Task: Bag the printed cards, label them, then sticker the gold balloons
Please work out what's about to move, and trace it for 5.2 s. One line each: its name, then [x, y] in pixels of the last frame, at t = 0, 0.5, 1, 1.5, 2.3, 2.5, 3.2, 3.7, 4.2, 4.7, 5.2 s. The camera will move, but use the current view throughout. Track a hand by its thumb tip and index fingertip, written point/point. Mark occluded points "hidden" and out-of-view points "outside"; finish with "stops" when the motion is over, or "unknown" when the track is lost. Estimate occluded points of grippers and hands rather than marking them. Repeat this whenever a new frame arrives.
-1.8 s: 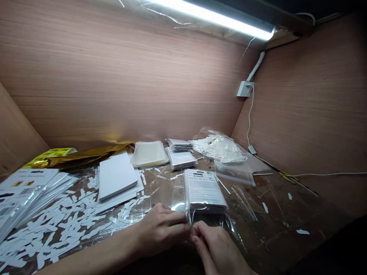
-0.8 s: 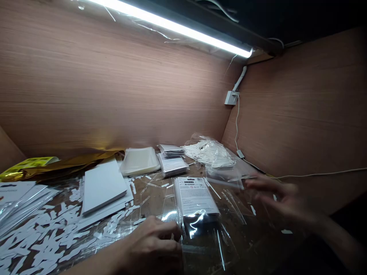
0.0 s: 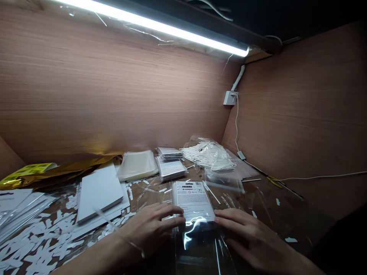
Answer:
clear bag packed with printed cards: [193, 206] [193, 202] [191, 199] [191, 201] [187, 207] [186, 208] [190, 211] [187, 214] [188, 211] stops
left hand: [171, 232]/[188, 224] [177, 230]/[187, 218] [177, 209]/[186, 195] [179, 223]/[185, 207] [183, 244]/[191, 236] [182, 249]/[195, 238] [182, 220]/[189, 226] [178, 216]/[176, 228] [178, 214]/[162, 225] [180, 224]/[169, 223] [178, 228]/[170, 225]
right hand: [233, 235]/[215, 218] [219, 222]/[207, 215] [209, 222]/[208, 183] [206, 214]/[203, 204] [207, 234]/[205, 228] [210, 238]/[207, 235] [214, 210]/[206, 212] [204, 214]/[201, 211] [205, 213]/[206, 213] [209, 205]/[210, 206] [211, 201]/[211, 205]

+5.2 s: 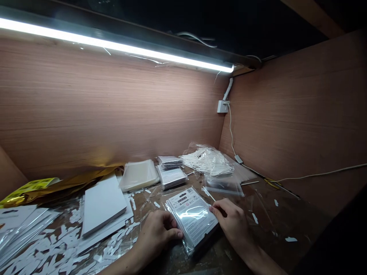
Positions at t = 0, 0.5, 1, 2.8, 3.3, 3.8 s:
clear bag packed with printed cards: [192, 217] [194, 217] [189, 192] [174, 160] stops
stack of printed hang cards: [18, 228] [18, 228] [18, 228] outside outside outside
left hand: [182, 234]/[175, 232] [182, 233]/[179, 233] [166, 208]/[168, 202] outside outside outside
right hand: [213, 205]/[212, 209] [202, 212]/[206, 221] [193, 191]/[189, 188] [12, 230]/[28, 224] outside/[1, 217] outside

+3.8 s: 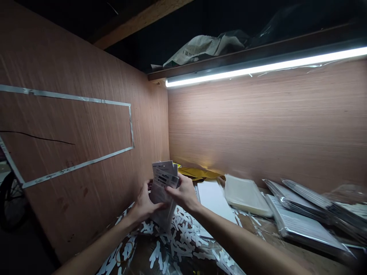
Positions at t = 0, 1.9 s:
stack of printed hang cards: [164, 192] outside
right hand: [165, 186]/[167, 183] outside/[250, 249]

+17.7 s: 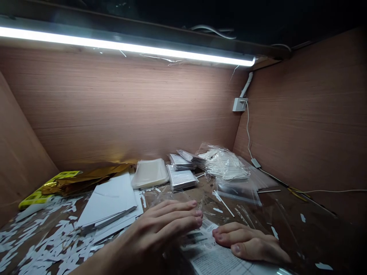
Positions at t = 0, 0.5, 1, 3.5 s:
stack of printed hang cards: [215, 251] [198, 239] [186, 225] [144, 185]
clear plastic bag: [211, 244] [196, 234] [184, 223] [138, 179]
left hand: [185, 251]/[207, 230] [178, 242]/[196, 227] [168, 212]/[180, 206] [132, 189]/[154, 183]
right hand: [248, 268]/[231, 253] [261, 252]/[258, 241] unknown

